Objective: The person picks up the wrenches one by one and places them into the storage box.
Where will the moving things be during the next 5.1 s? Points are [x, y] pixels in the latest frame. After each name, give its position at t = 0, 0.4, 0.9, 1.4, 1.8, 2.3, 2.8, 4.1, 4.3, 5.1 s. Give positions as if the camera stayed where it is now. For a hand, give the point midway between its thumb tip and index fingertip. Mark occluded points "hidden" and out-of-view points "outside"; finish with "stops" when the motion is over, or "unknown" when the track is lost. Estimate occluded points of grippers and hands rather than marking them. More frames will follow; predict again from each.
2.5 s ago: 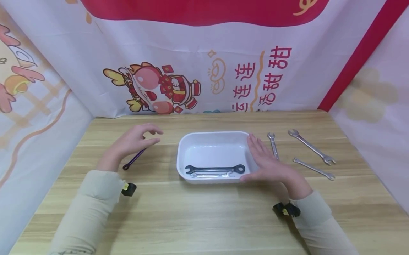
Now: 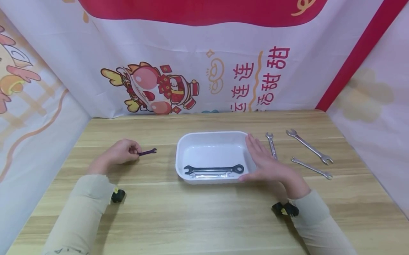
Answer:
purple wrench: [137, 154] [137, 156] [137, 155] [137, 154] [136, 150] [136, 146] [140, 145] [163, 141] [168, 141] [189, 141]
left hand: [137, 156] [137, 157] [137, 156] [136, 155] [135, 152] [134, 147] [139, 146] [163, 142] [168, 142] [188, 142]

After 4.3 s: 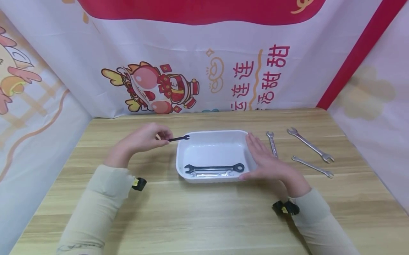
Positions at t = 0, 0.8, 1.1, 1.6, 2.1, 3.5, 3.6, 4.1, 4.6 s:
purple wrench: [169, 140] [189, 140] [196, 141] [205, 146] [209, 154] [209, 161] stops
left hand: [169, 141] [188, 141] [195, 143] [203, 148] [207, 154] [208, 163] stops

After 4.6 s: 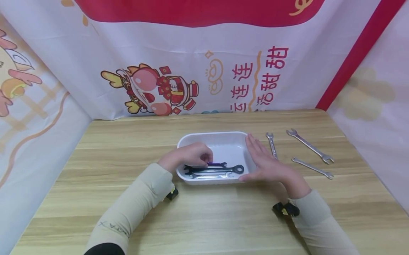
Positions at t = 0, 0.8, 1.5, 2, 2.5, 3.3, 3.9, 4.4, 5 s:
left hand: [207, 165] [202, 155] [190, 145] [188, 149] [189, 153] stops

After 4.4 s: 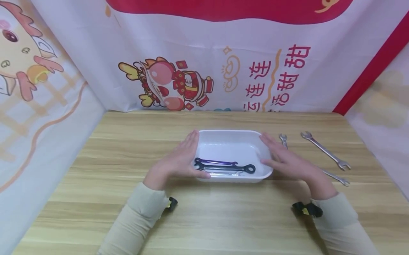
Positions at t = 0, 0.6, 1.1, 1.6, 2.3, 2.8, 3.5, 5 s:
short silver wrench: [286, 147] [286, 147] [286, 147] [285, 152] [281, 152] [282, 152] [283, 148] [291, 135]
right hand: [256, 148] [275, 146] [282, 151] [281, 157] [277, 155] [277, 156] [277, 149] [287, 137]

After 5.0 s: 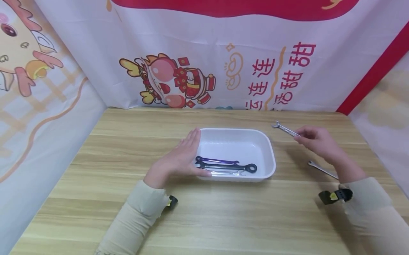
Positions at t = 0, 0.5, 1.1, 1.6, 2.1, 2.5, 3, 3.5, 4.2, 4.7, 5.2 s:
short silver wrench: [295, 135] [286, 132] [271, 132] [253, 135] [238, 143] [232, 148] [230, 152] [230, 153] [230, 156] stops
right hand: [289, 136] [282, 134] [268, 133] [251, 137] [237, 145] [231, 150] [228, 154] [228, 155] stops

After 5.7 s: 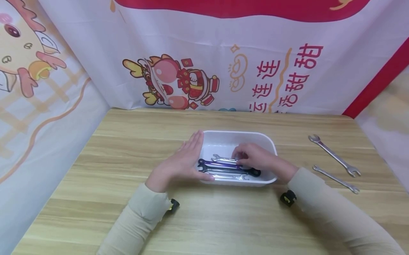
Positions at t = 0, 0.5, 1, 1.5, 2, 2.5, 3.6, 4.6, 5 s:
right hand: [230, 160] [234, 160] [245, 156] [262, 151] [282, 148] [302, 154] [316, 172] stops

